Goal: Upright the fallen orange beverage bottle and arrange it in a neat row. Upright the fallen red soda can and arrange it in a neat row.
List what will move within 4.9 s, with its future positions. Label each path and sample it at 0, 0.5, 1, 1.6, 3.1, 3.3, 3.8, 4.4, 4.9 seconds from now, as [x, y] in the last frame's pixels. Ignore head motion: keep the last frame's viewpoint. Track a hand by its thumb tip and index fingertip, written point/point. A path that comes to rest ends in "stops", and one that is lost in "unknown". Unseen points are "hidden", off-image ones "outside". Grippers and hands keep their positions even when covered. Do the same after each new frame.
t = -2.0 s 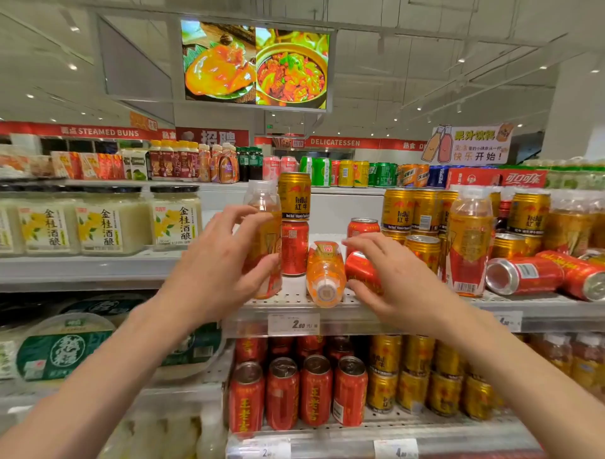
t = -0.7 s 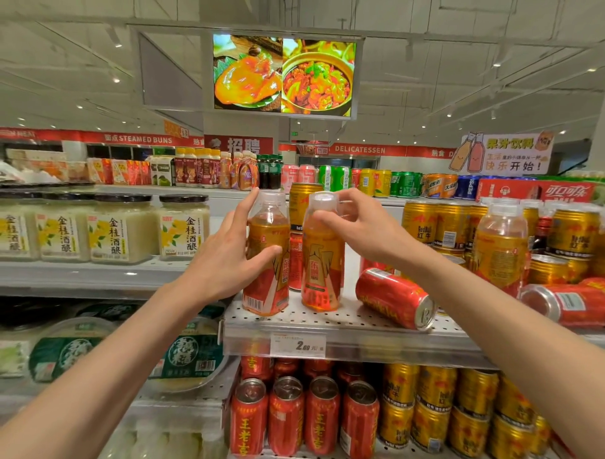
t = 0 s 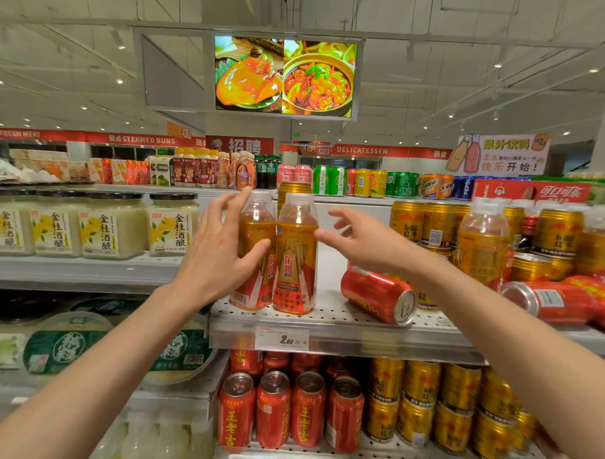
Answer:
red soda can: [378, 294] [373, 291] [363, 270] [349, 274] stops
red soda can: [548, 303] [548, 303] [548, 303] [548, 303] [548, 303] [548, 303] [547, 303] [549, 292] [529, 290]
left hand: [269, 239]/[248, 185] [308, 226]/[306, 188] [307, 229]/[305, 188] [307, 235]/[307, 190] [514, 403]/[503, 376] [527, 370]/[516, 342] [528, 256]/[480, 206] [514, 251]/[480, 204] [517, 253]/[477, 206]
right hand: [314, 229]/[327, 208] [372, 319]/[368, 261] [362, 259]/[372, 229] [350, 266]/[366, 228] outside outside [571, 306]/[548, 264] [588, 302]/[553, 255] [545, 281]/[526, 249]

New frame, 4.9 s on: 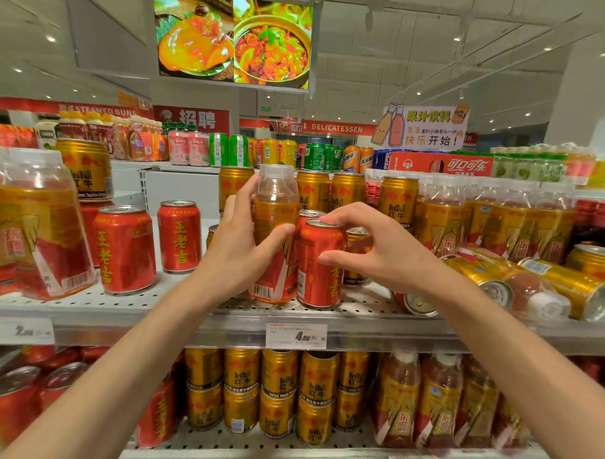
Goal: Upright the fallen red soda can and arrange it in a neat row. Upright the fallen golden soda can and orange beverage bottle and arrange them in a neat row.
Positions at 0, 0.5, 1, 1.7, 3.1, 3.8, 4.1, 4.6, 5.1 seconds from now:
red soda can: [416, 301] [416, 301] [414, 281] [371, 264] [384, 262] stops
golden soda can: [479, 282] [479, 282] [479, 282] [479, 282] [479, 282] [479, 282] [479, 282] [470, 290] [456, 272]
left hand: [293, 222]/[260, 167] [291, 217]/[269, 171] [342, 248]/[339, 222] [339, 248]/[339, 222] [339, 426]/[330, 395] [490, 390]/[478, 364] [487, 327]/[471, 300] [404, 264]/[396, 233] [403, 261]/[402, 231]
right hand: [321, 254]/[320, 219] [384, 253]/[379, 223] [407, 310]/[388, 252] [376, 232]/[372, 222] [471, 448]/[464, 430] [590, 395]/[577, 379] outside/[594, 315] [486, 329]/[465, 266] [472, 257]/[466, 236]

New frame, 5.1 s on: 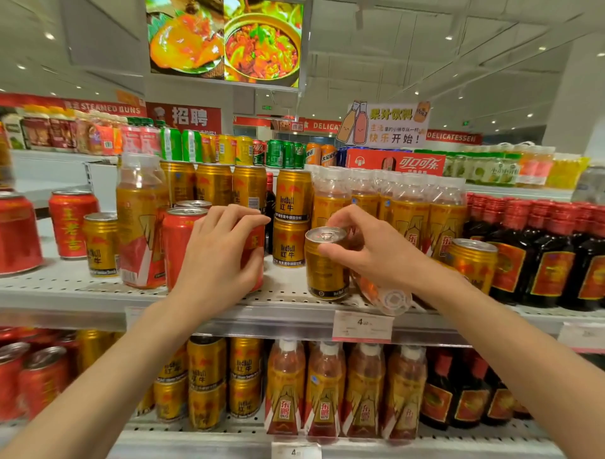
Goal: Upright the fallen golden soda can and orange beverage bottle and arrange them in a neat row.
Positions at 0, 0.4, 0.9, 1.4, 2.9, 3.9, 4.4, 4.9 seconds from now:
orange beverage bottle: [380, 289] [380, 289] [376, 279] [380, 237] [367, 234] stops
golden soda can: [433, 283] [433, 283] [433, 283] [433, 283] [417, 279] [410, 267] [425, 275] [405, 347]
left hand: [259, 250]/[265, 221] [261, 252]/[266, 221] [334, 263]/[334, 233] [332, 261]/[332, 234] [340, 263]/[341, 239] [340, 261]/[342, 237] [335, 268]/[329, 230] [269, 354]/[259, 320]
right hand: [320, 247]/[327, 227] [325, 244]/[317, 234] [375, 322]/[356, 253] [374, 231]/[380, 200] [415, 303]/[405, 258] [393, 264]/[399, 237] [406, 272]/[431, 230] [385, 347]/[410, 287]

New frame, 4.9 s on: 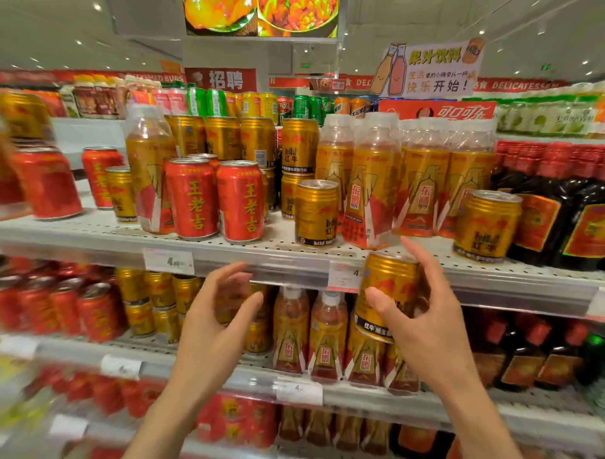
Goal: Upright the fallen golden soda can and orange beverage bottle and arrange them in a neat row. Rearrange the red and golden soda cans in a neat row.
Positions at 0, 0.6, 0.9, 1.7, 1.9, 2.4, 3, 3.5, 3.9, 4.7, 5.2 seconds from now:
red soda can: [193, 197] [193, 197] [193, 197] [179, 198] [164, 197] [119, 206] [124, 205] [152, 227] [202, 240] [396, 269] [425, 217]
golden soda can: [389, 295] [280, 302] [232, 273] [235, 248] [224, 235] [180, 197] [217, 205] [222, 203] stops
left hand: [258, 294]/[250, 263] [161, 279]/[159, 253] [145, 242]/[142, 213] [170, 189]/[145, 165] [148, 192]/[124, 173] [97, 194]/[74, 175] [99, 188]/[77, 175] [113, 204]/[107, 194] [132, 218]/[140, 204] [330, 266]/[325, 244] [344, 262]/[342, 247]
right hand: [370, 295]/[404, 236] [261, 297]/[298, 250] [215, 271]/[242, 225] [215, 245]/[236, 211] [200, 238]/[223, 200] [150, 204]/[179, 169] [190, 202]/[210, 169] [114, 251]/[152, 182] [163, 252]/[203, 197] [378, 279]/[418, 222] [404, 228]/[452, 180]

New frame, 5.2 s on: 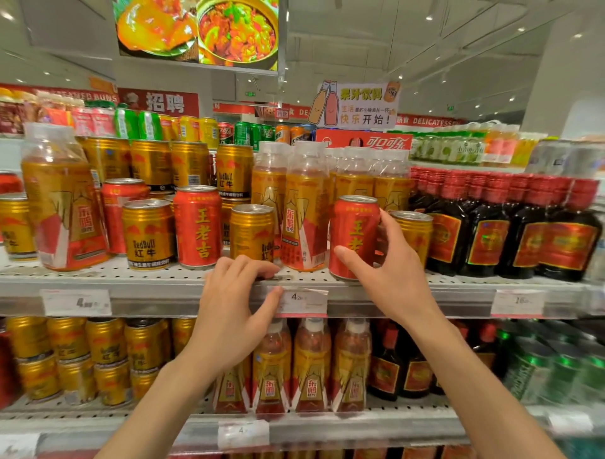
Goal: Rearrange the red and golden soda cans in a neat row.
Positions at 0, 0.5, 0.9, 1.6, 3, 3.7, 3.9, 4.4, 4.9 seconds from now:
red soda can: [198, 226] [198, 226] [198, 226] [198, 226] [194, 227] [142, 230] [88, 238] [53, 249] [48, 251]
golden soda can: [412, 237] [412, 237] [406, 243] [379, 287] [230, 300] [238, 276] [195, 255] [192, 242] [194, 235]
left hand: [280, 287]/[278, 272] [284, 291]/[281, 275] [285, 292]/[281, 274] [260, 297]/[259, 271] [198, 209]/[194, 175] [146, 208]/[148, 179] [90, 214]/[100, 183] [58, 222]/[78, 194] [59, 220]/[73, 193]
right hand: [334, 249]/[373, 203] [356, 250]/[383, 213] [392, 236]/[418, 219] [375, 274]/[399, 260] [206, 280]/[238, 269] [214, 262]/[243, 242] [163, 244]/[197, 219] [173, 236]/[215, 208] [182, 241]/[215, 211]

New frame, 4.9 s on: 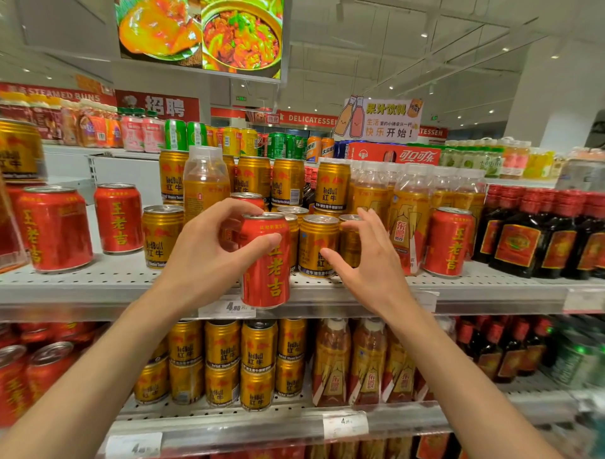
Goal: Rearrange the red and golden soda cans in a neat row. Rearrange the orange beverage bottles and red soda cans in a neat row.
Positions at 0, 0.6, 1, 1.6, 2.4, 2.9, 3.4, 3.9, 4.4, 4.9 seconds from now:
orange beverage bottle: [7, 227] [7, 227] [7, 227] [7, 227] [7, 227] [7, 227] [7, 227] outside [3, 260] [176, 398]
red soda can: [266, 260] [318, 310] [312, 328] [87, 329] [44, 234] [40, 222] stops
left hand: [275, 234]/[263, 210] [319, 282]/[314, 263] [245, 299]/[242, 286] [5, 318]/[7, 298] [8, 296]/[11, 285] outside outside outside outside [13, 387]/[17, 358]
right hand: [324, 250]/[342, 223] [308, 337]/[322, 275] [304, 355]/[321, 292] [83, 363]/[150, 299] [50, 260]/[117, 203] [66, 253]/[113, 211] outside outside outside [97, 403]/[162, 337]

